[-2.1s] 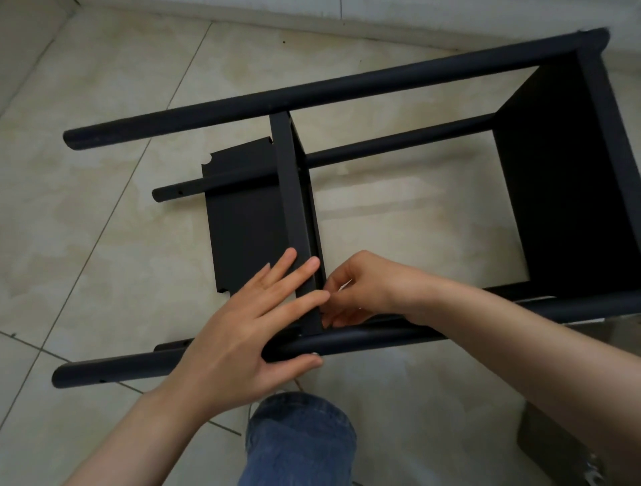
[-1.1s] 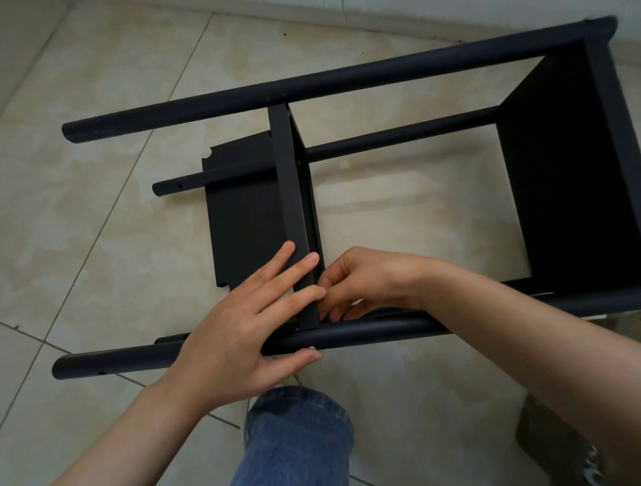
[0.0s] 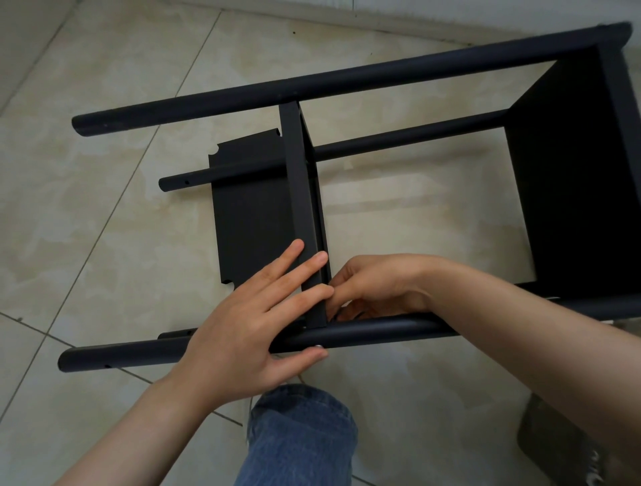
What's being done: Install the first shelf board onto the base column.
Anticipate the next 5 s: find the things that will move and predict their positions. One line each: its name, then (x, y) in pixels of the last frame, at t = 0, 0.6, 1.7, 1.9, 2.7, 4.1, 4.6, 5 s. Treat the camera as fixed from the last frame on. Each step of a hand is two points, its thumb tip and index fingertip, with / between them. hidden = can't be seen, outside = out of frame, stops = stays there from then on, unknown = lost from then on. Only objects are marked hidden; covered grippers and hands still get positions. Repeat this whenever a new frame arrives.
right hand: (319, 318)/(319, 323) (319, 319)/(322, 321) (324, 318)/(333, 318) (325, 318)/(336, 314) (319, 311)/(333, 314) (318, 318)/(328, 319) stops

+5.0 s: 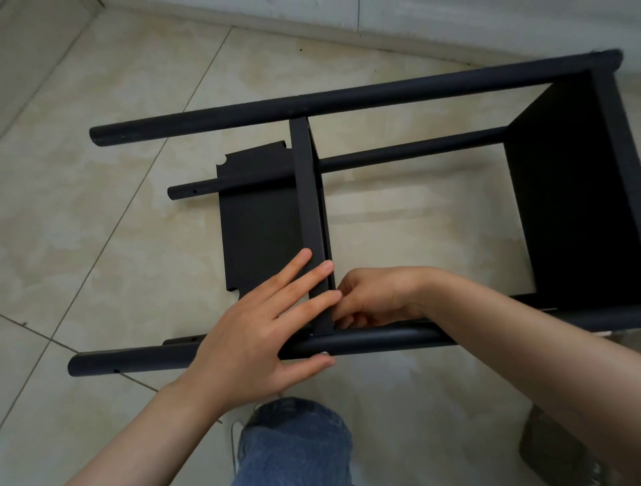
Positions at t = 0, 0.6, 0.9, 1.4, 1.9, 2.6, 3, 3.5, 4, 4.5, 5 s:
black shelf rack with four poles: (316, 224) (313, 225) (311, 233) (314, 234) (319, 228) (339, 162) (351, 56) hidden hidden hidden hidden
left hand: (336, 352)/(336, 289) (330, 358)/(332, 303) (279, 358)/(293, 339) (249, 342)/(260, 345) (250, 324)/(261, 313) (228, 235)/(227, 212) outside unknown
right hand: (324, 325)/(335, 328) (345, 326)/(338, 327) (362, 346)/(336, 321) (378, 340)/(337, 320) (401, 320)/(356, 309) (428, 273)/(389, 253) (439, 241)/(430, 194) (442, 325)/(461, 273) unknown

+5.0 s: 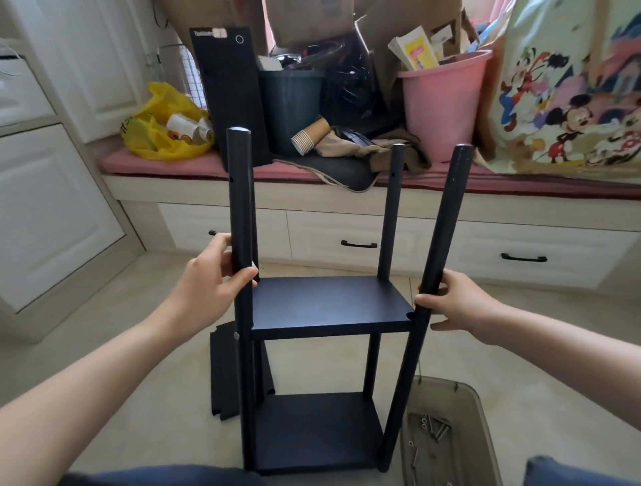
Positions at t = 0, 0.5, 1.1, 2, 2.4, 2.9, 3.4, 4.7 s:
black shelf rack with four poles: (329, 305) (362, 306) (364, 311) (360, 315) (360, 313) (357, 312) (353, 312) (349, 313)
left hand: (253, 269)/(251, 252) (279, 275)/(277, 256) (278, 283)/(273, 258) (317, 351)/(308, 357) (409, 380)/(417, 325) (405, 374)/(411, 319) (432, 374)/(409, 322) (427, 374)/(405, 329)
right hand: (416, 297)/(419, 288) (451, 320)/(456, 300) (452, 338)/(452, 322) (441, 341)/(434, 324) (451, 335)/(444, 321) (445, 332)/(438, 319) (439, 326)/(431, 307) (424, 463)/(427, 455)

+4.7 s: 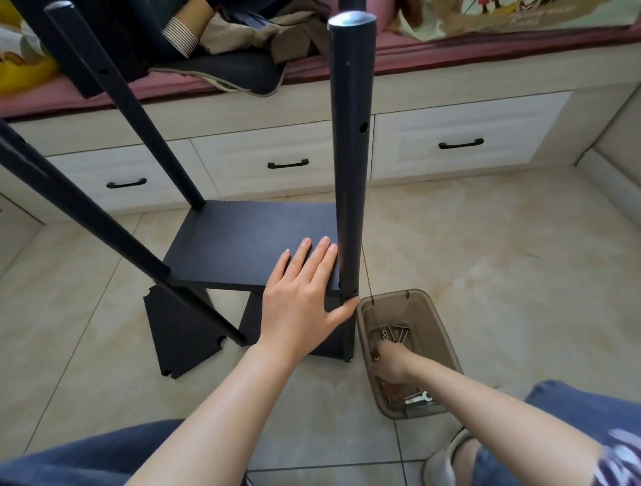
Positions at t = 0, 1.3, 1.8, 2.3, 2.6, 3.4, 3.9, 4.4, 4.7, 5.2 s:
silver bolt: hidden hidden hidden (379, 307) (362, 304) (356, 298) (355, 297) (352, 297) (349, 294) (356, 298)
left hand: (353, 291)/(327, 249) (355, 291)/(331, 246) (354, 293)/(330, 253) (352, 299)/(327, 260) (351, 304)/(326, 263) (315, 300)/(308, 310) (338, 281)/(350, 288) (324, 282)/(347, 289) (317, 279)/(344, 288) (320, 278)/(346, 289)
right hand: (372, 366)/(377, 356) (386, 381)/(379, 372) (384, 362)/(379, 352) (390, 310)/(395, 311) (363, 309)/(372, 311) (355, 304)/(362, 304) (355, 300)/(360, 302) (352, 299)/(358, 300) (347, 295)/(357, 297) (357, 301)/(355, 284)

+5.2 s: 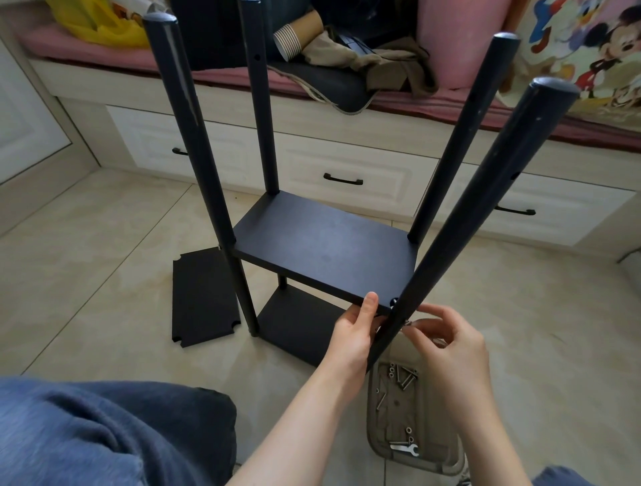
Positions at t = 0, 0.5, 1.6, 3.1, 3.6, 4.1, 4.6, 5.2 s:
black shelf rack with four poles: (325, 248) (323, 247) (322, 247) (329, 248) (332, 247) (333, 248) (340, 249) (343, 250)
left hand: (374, 294)/(390, 312) (373, 291)/(387, 306) (375, 295)/(385, 314) (400, 328)/(395, 284) (406, 326)/(393, 286) (400, 322)/(384, 290) (401, 318)/(384, 285) (401, 316)/(386, 282)
right hand: (405, 327)/(411, 310) (404, 328)/(397, 300) (393, 330)/(396, 274) (391, 277)/(384, 285) (396, 284)/(390, 292) (408, 392)/(400, 395) (384, 390)/(380, 384) (383, 380)/(384, 379)

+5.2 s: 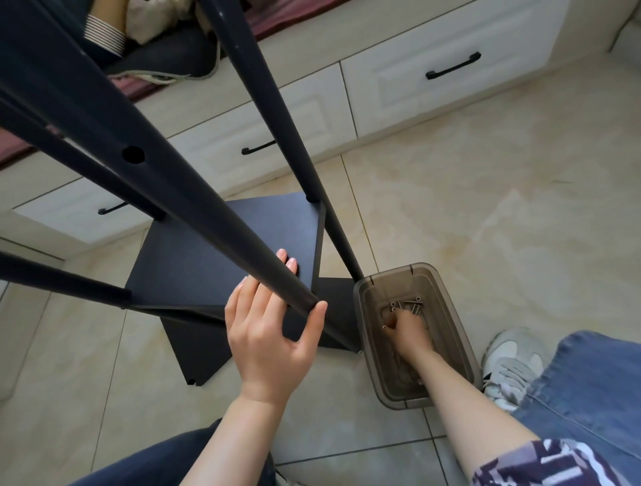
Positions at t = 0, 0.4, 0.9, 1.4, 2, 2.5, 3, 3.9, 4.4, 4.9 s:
black shelf rack with four poles: (222, 257) (218, 259) (216, 253) (137, 239) (72, 256) (112, 312) (132, 325) (130, 343) (138, 349) (144, 356)
small silver nut: hidden hidden (327, 280) (250, 243) (136, 230) (143, 265) (154, 289) (160, 319) (166, 343) (187, 355)
left hand: (316, 293)/(291, 261) (318, 297)/(290, 259) (317, 296)/(289, 255) (208, 250)/(192, 214) (53, 248)/(73, 226) (94, 317)/(124, 307) (134, 340)/(156, 337) (145, 365)/(117, 402) (148, 389)/(148, 328) (161, 402)/(158, 361)
right hand: (386, 326)/(387, 325) (391, 282)/(387, 280) (328, 280)/(323, 286) (248, 243)/(252, 248) (132, 231)/(145, 233) (139, 266)/(154, 263) (150, 291)/(165, 284) (158, 320)/(172, 314) (158, 347)/(178, 333) (182, 353)/(194, 350)

